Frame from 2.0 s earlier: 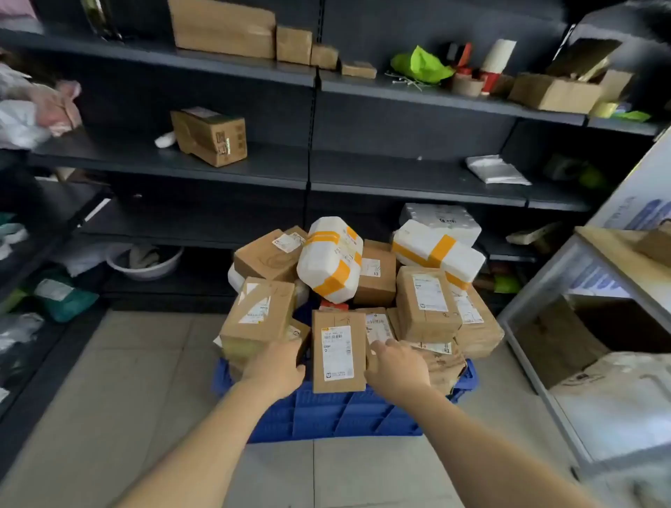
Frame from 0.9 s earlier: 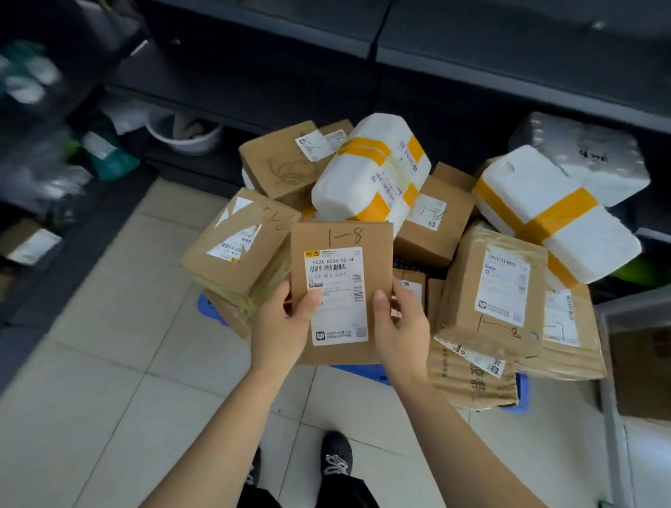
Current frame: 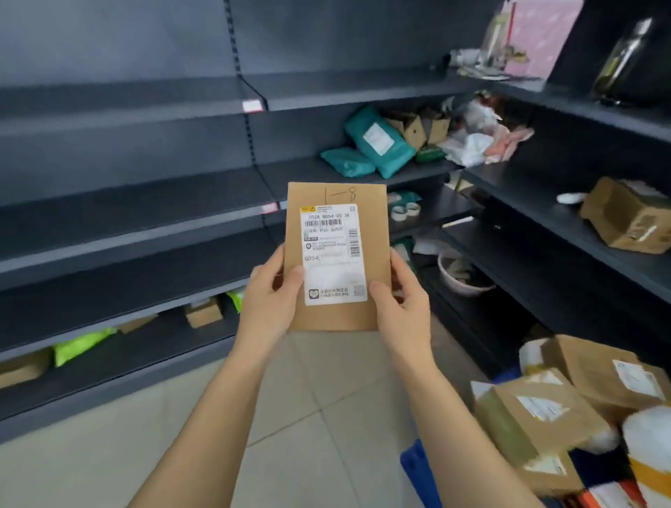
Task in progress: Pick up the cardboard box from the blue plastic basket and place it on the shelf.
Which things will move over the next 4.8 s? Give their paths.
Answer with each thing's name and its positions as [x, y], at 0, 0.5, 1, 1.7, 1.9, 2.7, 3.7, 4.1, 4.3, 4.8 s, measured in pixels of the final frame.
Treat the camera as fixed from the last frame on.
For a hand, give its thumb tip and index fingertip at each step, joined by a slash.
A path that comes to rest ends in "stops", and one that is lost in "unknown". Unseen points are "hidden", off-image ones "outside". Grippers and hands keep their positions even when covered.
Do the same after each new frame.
cardboard box with 1-8 written above its label: [338, 257] [115, 164] outside outside outside outside outside stops
left hand: [301, 262]/[305, 231] [72, 182]/[41, 153] outside outside outside outside outside outside [11, 319]/[32, 275] [229, 321]/[255, 278]
right hand: [374, 285]/[375, 247] [149, 179]/[150, 143] outside outside outside outside outside [8, 338]/[29, 306] [58, 331]/[83, 294] [281, 372]/[314, 332]

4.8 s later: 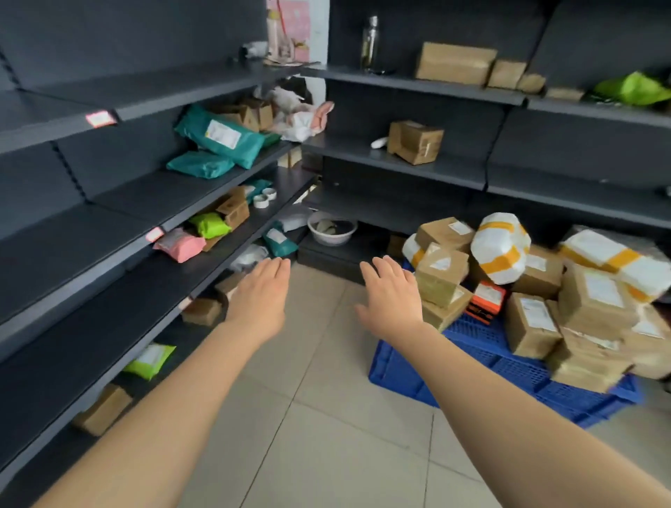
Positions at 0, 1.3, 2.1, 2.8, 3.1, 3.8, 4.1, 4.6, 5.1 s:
taped cardboard box with torn label: [441, 272] [431, 297] [394, 279] [244, 232] [110, 226] outside hidden hidden hidden
left hand: [280, 302]/[285, 253] [434, 256]/[426, 244] [410, 252]/[402, 246] [278, 213]/[252, 209] [130, 208]/[80, 201] unknown
right hand: [357, 299]/[362, 260] [459, 268]/[467, 269] [439, 247]/[438, 239] [312, 193]/[296, 177] [183, 181]/[171, 150] outside unknown

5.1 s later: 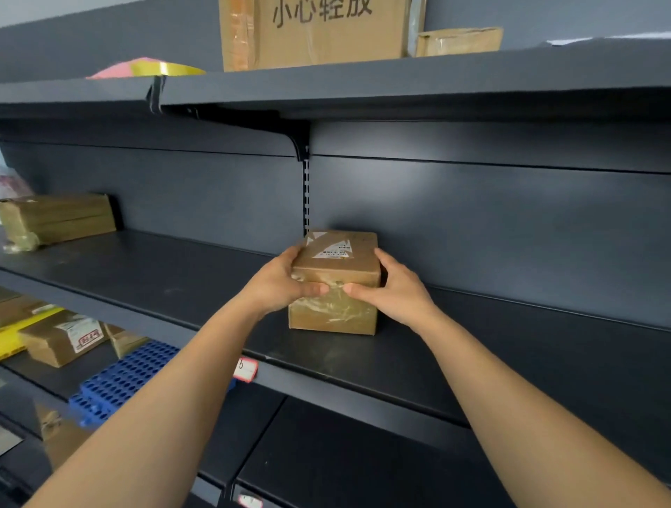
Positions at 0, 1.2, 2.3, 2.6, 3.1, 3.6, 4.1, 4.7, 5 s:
left hand: [329, 291]/[307, 245] outside unknown

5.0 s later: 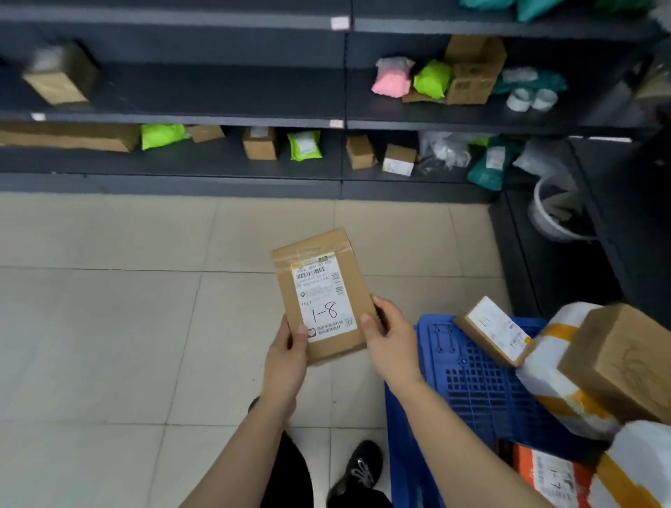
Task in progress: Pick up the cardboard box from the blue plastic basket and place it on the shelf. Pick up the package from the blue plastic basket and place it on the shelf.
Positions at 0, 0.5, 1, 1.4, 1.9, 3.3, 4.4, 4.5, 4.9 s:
cardboard box with 1-8 written on its label: [324, 295] [120, 177] [23, 77] [36, 58] [64, 59] [75, 57] hidden hidden hidden
left hand: [302, 327]/[305, 307] [84, 207]/[56, 181] outside [12, 68]/outside [67, 78]/[41, 61] [87, 99]/[83, 73] [199, 62]/[225, 17] [236, 71]/[266, 22] [438, 170]/[516, 123]
right hand: [363, 317]/[367, 296] [163, 198]/[175, 168] [64, 89]/[74, 66] [67, 69]/[75, 53] [85, 69]/[94, 57] [123, 97]/[126, 78] [216, 106]/[243, 91] [253, 125]/[285, 106] [464, 282]/[524, 282]

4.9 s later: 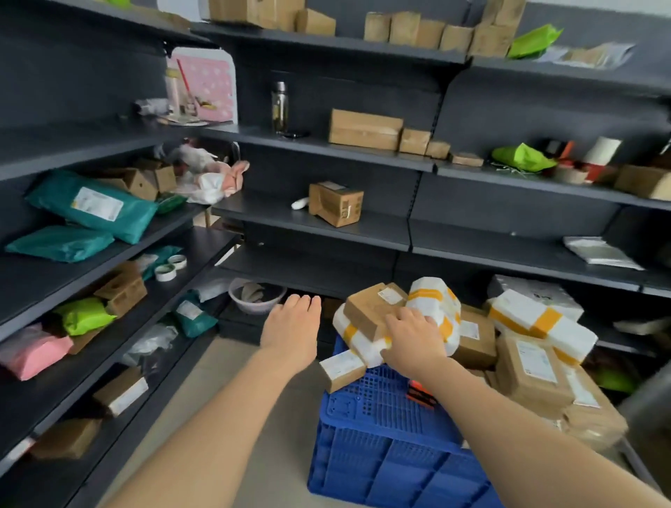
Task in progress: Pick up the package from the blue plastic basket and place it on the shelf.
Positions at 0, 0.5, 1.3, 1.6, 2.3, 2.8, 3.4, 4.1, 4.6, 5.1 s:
white foam package with orange tape: [435, 311] [435, 311] [439, 308] [437, 303] [400, 298] [394, 297] [386, 282] [178, 358] outside outside
left hand: [312, 330]/[316, 288] [410, 290]/[413, 266] [451, 309]/[417, 289] [444, 305]/[418, 281] [389, 275]/[389, 260] [381, 289]/[352, 286] [395, 297]/[355, 288] [177, 387]/[100, 396] outside outside
right hand: [380, 344]/[384, 322] [450, 313]/[456, 298] [452, 311]/[458, 312] [453, 304]/[461, 305] [412, 286]/[414, 278] [406, 284]/[413, 287] [404, 283]/[399, 273] [213, 340]/[201, 314] outside outside

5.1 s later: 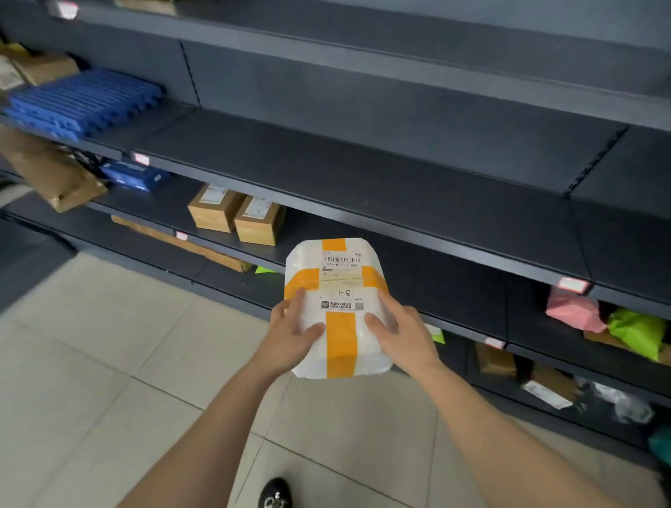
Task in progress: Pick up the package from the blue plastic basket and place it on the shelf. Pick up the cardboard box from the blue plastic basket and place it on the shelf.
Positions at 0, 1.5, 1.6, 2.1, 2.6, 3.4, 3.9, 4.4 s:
white foam package with orange tape: [338, 306] [305, 227] [306, 228] [306, 232] [306, 232] hidden hidden hidden
left hand: [322, 318]/[297, 284] [301, 238]/[294, 220] [298, 242]/[293, 222] [300, 275]/[307, 252] [360, 321]/[381, 299] outside unknown
right hand: [369, 309]/[382, 285] [318, 240]/[331, 224] [319, 247]/[332, 229] [343, 287]/[354, 268] [415, 368]/[443, 342] unknown

